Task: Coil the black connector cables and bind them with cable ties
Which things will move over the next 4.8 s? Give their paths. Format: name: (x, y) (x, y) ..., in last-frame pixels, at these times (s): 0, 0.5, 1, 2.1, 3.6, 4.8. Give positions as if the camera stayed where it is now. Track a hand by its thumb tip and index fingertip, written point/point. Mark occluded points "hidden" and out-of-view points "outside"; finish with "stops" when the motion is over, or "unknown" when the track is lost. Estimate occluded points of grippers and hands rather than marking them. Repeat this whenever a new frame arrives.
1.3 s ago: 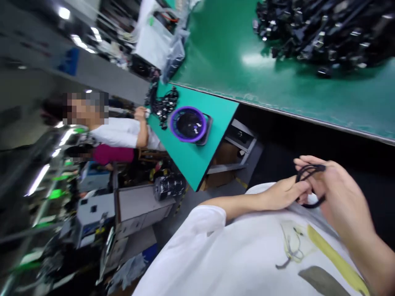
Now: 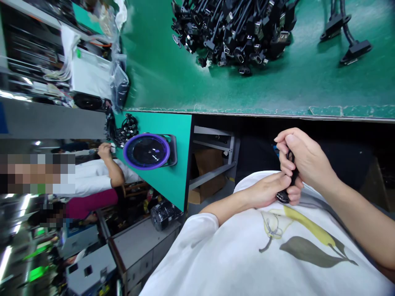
black connector cable: (290, 177) (255, 152) (254, 153) (290, 164) (264, 174) (276, 162)
left hand: (290, 177)/(298, 186) (252, 145)/(262, 157) (260, 156)/(267, 160) (285, 162)/(290, 177) (276, 175)/(271, 177) (278, 165)/(291, 150)
right hand: (289, 135)/(279, 139) (269, 174)/(267, 164) (276, 171)/(277, 173) unknown

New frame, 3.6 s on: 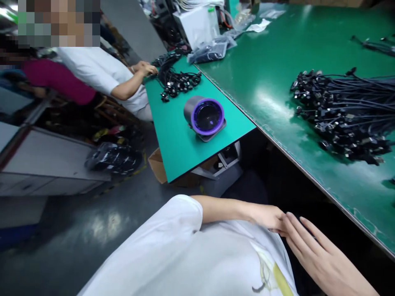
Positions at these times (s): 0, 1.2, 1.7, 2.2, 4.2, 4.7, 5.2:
black connector cable: (285, 224) (299, 222) (325, 230) (284, 230) hidden hidden hidden
left hand: (297, 233)/(286, 230) (292, 224)/(309, 222) (316, 233)/(327, 227) (291, 218)/(300, 226) (211, 143)/(212, 138) (207, 138)/(208, 135) (233, 156)/(229, 151)
right hand: (313, 260)/(285, 235) (306, 230)/(300, 234) unknown

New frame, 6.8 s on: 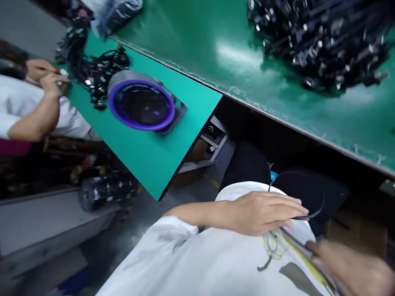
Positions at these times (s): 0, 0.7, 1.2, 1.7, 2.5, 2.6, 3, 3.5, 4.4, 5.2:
black connector cable: (302, 224) (283, 186) (293, 180) (286, 178) (302, 186) (303, 182) (315, 203) (296, 168) (298, 199) (338, 201)
left hand: (290, 214)/(305, 216) (270, 166)/(277, 166) (288, 176)/(281, 188) (274, 174)/(278, 185) (299, 190)/(294, 200) (297, 187)/(292, 197) (295, 203)/(288, 206) (303, 168)/(297, 175) (295, 197)/(280, 206) (309, 196)/(291, 202)

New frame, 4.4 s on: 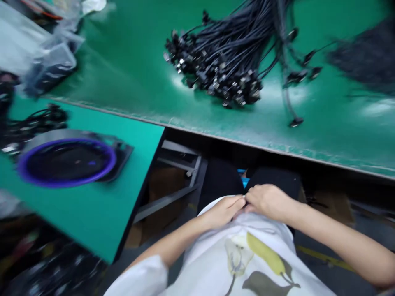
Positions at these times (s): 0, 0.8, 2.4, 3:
black connector cable: (246, 200) (264, 192) (244, 174) (248, 183)
thin black cable tie: hidden outside (242, 178) (249, 188)
left hand: (246, 198)/(239, 212) (258, 193)/(250, 203) unknown
right hand: (244, 206)/(252, 200) outside (245, 184)/(249, 184) (253, 189)/(251, 187)

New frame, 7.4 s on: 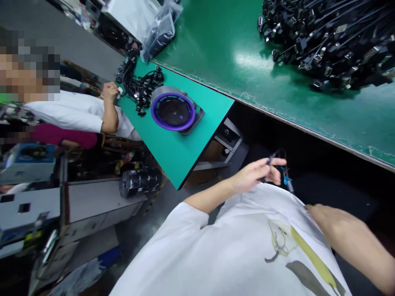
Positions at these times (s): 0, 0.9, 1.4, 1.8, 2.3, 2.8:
black connector cable: (283, 169) (302, 187) (305, 197) (304, 204) (305, 200) (310, 204)
left hand: (272, 166)/(284, 162) (289, 177)/(287, 190) (307, 208)/(303, 212) (308, 199)/(312, 219) (305, 192)/(314, 207) (314, 193)/(320, 208)

